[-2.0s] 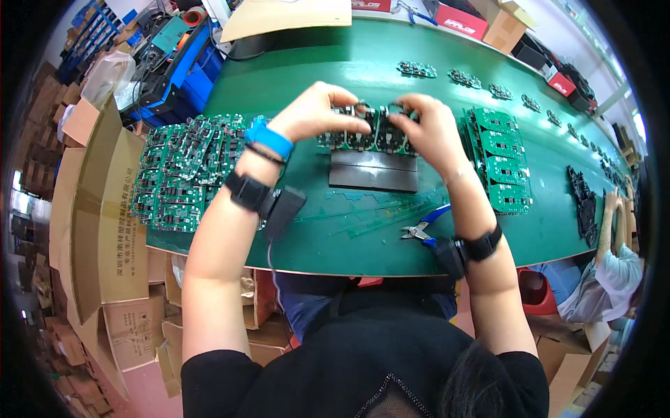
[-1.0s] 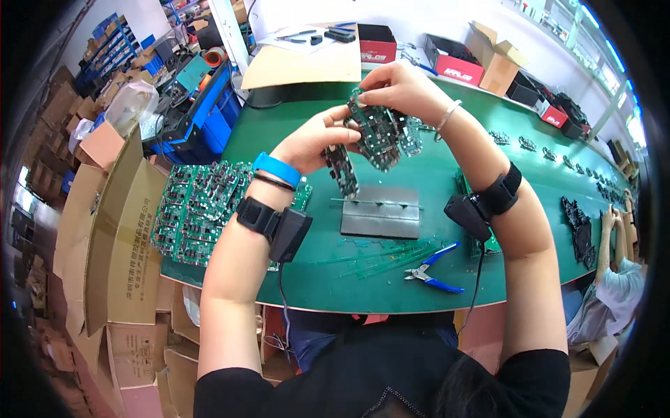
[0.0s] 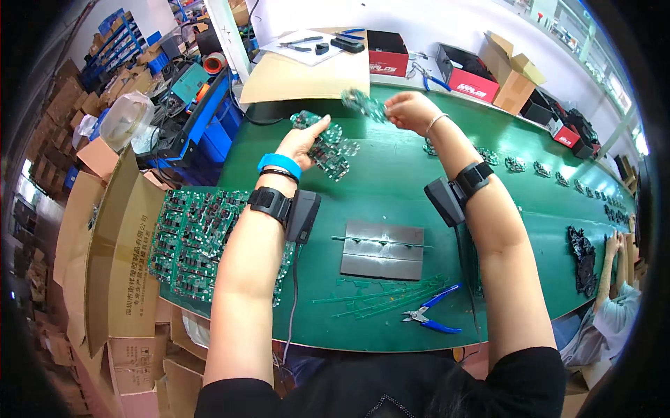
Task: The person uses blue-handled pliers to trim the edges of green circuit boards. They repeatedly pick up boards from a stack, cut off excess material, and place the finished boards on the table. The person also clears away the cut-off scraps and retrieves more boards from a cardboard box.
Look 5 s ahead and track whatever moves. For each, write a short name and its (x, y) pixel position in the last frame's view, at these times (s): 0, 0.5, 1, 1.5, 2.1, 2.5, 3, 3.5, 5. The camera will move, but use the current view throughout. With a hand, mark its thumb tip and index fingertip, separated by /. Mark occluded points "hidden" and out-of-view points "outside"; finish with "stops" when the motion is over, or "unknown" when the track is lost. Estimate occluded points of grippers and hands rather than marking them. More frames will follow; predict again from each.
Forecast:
small green circuit board: (330, 162) (328, 156) (294, 155) (290, 145) (250, 137) (249, 142) (250, 145) (265, 146) (265, 146)
small green circuit board: (333, 143) (336, 145) (299, 147) (303, 131) (292, 143) (300, 144) (300, 144) (309, 142) (331, 185)
small green circuit board: (312, 124) (318, 122) (339, 129) (349, 137) (349, 137) (349, 137) (349, 137) (355, 138) (380, 204)
small green circuit board: (365, 104) (388, 136) (388, 136) (388, 136) (388, 136) (388, 136) (402, 139) (428, 151) (428, 151)
thin green board edge strip: (382, 241) (382, 241) (382, 241) (382, 241) (382, 241) (382, 241) (382, 241) (382, 241) (389, 284)
left hand: (328, 118)/(329, 121) (327, 114)/(332, 124) (294, 128)/(296, 128) (287, 113)/(287, 115) (238, 122)/(233, 128) (235, 139)/(230, 137) (237, 141)/(231, 145) (310, 151)/(303, 130) (371, 291)/(374, 272)
right hand: (384, 116)/(383, 111) (356, 126)/(361, 126) (352, 130)/(352, 129) (315, 128)/(315, 125) (306, 137)/(310, 130) (353, 135)/(354, 123) (411, 160)/(403, 138) (363, 158)/(363, 139) (492, 266)/(526, 215)

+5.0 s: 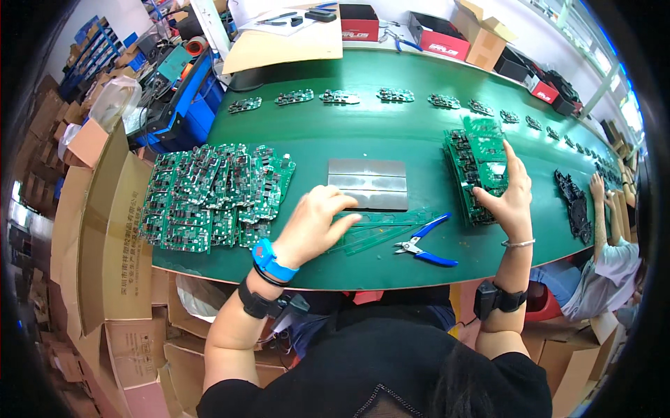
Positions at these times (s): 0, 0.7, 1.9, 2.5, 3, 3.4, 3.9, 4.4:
green four-board circuit panel: (489, 159) (314, 223) (338, 232) (338, 230) (339, 228) (338, 229) (329, 232) (315, 232)
blue-handled cutting pliers: (416, 246) (415, 245) (369, 200) (369, 198) (371, 199) (370, 198) (385, 186) (374, 212)
left hand: (359, 223)/(359, 205) (272, 205)/(315, 193) (313, 220)/(333, 200) (313, 218)/(333, 198) (316, 218)/(336, 198) (315, 218)/(335, 198) (300, 217)/(330, 202) (269, 212)/(319, 192)
right hand: (477, 194)/(502, 141) (439, 272)/(435, 221) (391, 221)/(387, 181) (393, 221)/(388, 182) (392, 220)/(390, 179) (393, 221)/(389, 180) (399, 207)/(401, 174) (392, 229)/(390, 197)

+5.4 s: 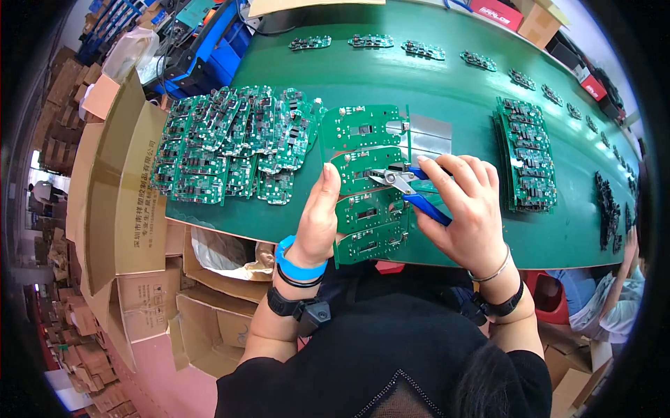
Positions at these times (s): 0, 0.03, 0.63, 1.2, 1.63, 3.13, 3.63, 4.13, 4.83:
green four-board circuit panel: (365, 182) (366, 182) (367, 182) (364, 181) (346, 193) (355, 170) (350, 167) (339, 183) (341, 151)
blue-handled cutting pliers: (402, 182) (402, 181) (403, 182) (399, 180) (423, 175) (397, 199) (403, 193) (417, 166) (403, 215)
left hand: (321, 160)/(373, 150) (322, 160)/(373, 150) (325, 161)/(371, 150) (317, 157)/(370, 149) (295, 160)/(353, 143) (307, 140)/(360, 128) (294, 140)/(354, 132) (288, 152)/(348, 135) (283, 122)/(347, 107)
right hand: (427, 209)/(427, 161) (427, 209)/(427, 161) (429, 210)/(426, 161) (425, 206)/(424, 162) (438, 199)/(443, 163) (424, 227)/(417, 181) (425, 217)/(425, 175) (430, 194)/(437, 159) (430, 235)/(425, 188)

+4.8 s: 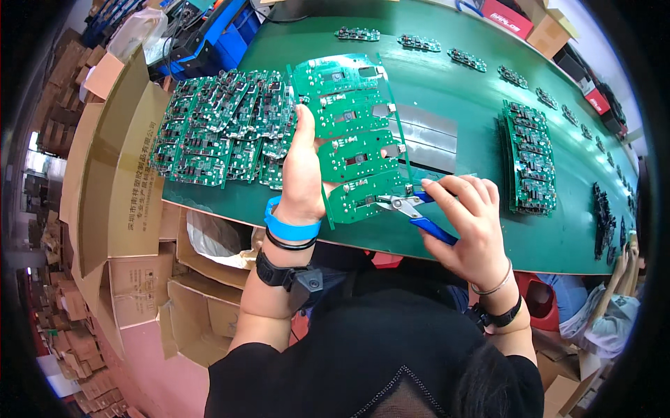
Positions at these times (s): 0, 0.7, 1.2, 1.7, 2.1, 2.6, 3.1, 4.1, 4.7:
green four-board circuit panel: (351, 139) (349, 136) (344, 135) (342, 142) (356, 178) (352, 179) (381, 202) (348, 188) (350, 192)
blue-handled cutting pliers: (409, 207) (403, 202) (400, 201) (432, 184) (428, 166) (455, 230) (464, 220) stops
left hand: (293, 106)/(359, 96) (299, 101)/(364, 100) (295, 99)/(359, 98) (286, 111)/(349, 102) (308, 143)/(368, 133) (306, 144)/(368, 138) (330, 151)/(398, 157) (290, 153)/(355, 148) (297, 158)/(358, 154)
right hand: (434, 229)/(432, 182) (429, 228)/(424, 182) (428, 228)/(422, 182) (443, 208)/(450, 168) (442, 193)/(450, 158) (467, 246)/(473, 209) (428, 197)/(432, 190) (440, 176)/(445, 172) (455, 216)/(452, 205)

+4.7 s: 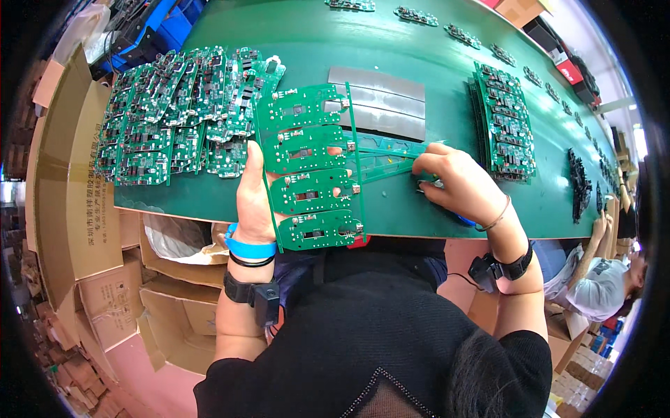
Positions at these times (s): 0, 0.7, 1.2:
green four-board circuit panel: (308, 170) (302, 161) (340, 121)
left hand: (244, 139)/(314, 127) (242, 126)/(306, 116) (354, 109)/(380, 70)
right hand: (428, 187)/(424, 175) (411, 154)/(412, 151) (398, 93)/(389, 50)

